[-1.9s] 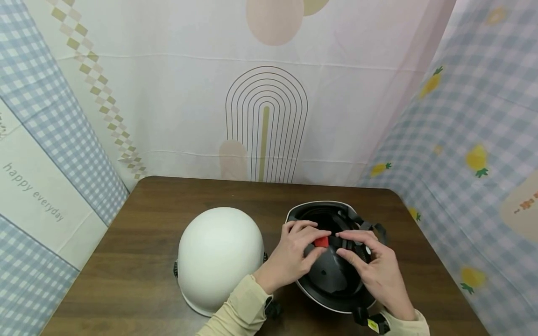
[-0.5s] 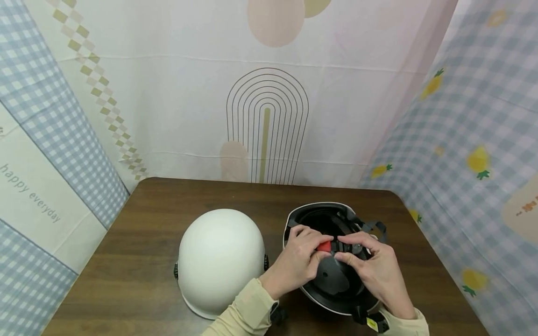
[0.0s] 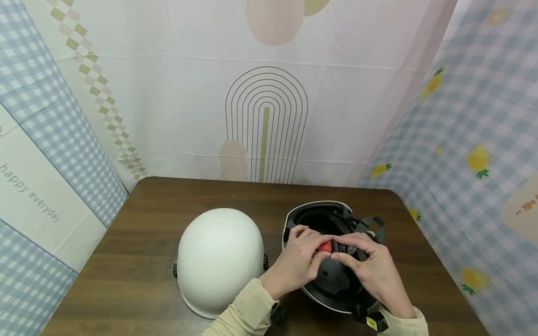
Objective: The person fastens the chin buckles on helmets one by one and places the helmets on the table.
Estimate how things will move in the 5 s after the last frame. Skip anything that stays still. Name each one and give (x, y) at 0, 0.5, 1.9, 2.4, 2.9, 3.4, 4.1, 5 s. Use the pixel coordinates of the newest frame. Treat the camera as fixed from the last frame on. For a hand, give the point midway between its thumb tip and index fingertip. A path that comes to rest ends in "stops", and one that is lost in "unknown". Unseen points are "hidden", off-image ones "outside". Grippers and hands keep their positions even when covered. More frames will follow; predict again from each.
white helmet with black lining and chin strap: (331, 257) (331, 255) (335, 250) (335, 249) (332, 251) (322, 252) stops
left hand: (333, 244) (327, 247) (294, 224) stops
right hand: (335, 245) (333, 256) (300, 267) (304, 258) (313, 250) (327, 241) (334, 238) (336, 235)

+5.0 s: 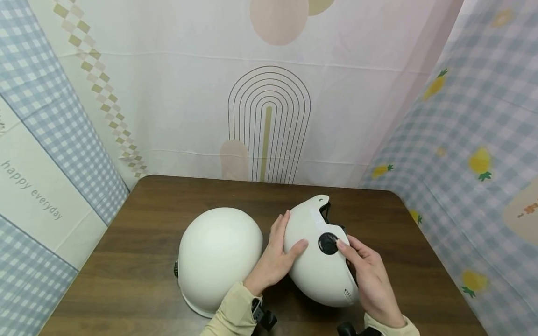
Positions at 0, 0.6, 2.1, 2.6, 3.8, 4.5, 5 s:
white helmet with black lining and chin strap: (321, 252) (326, 252) (331, 250) (336, 249) (339, 248) (335, 249) (335, 250)
right hand: (337, 236) (348, 231) (367, 223) (372, 217) (376, 217) (381, 218) (378, 222)

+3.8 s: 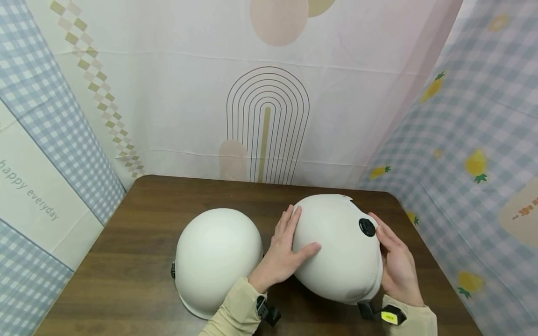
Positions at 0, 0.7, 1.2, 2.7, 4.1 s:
right hand: (374, 218) (378, 219) (375, 224) (367, 224) (367, 232)

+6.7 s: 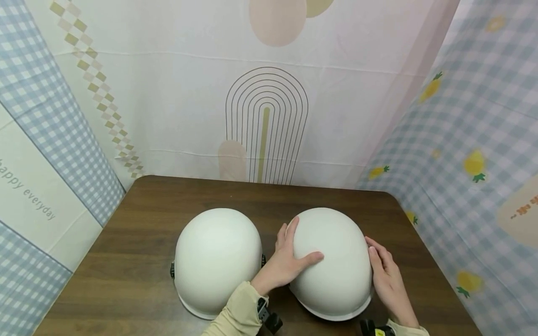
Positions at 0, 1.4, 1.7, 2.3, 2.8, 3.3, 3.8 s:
right hand: (370, 242) (369, 247) (368, 248) (367, 251) (366, 251) (369, 254) (367, 257)

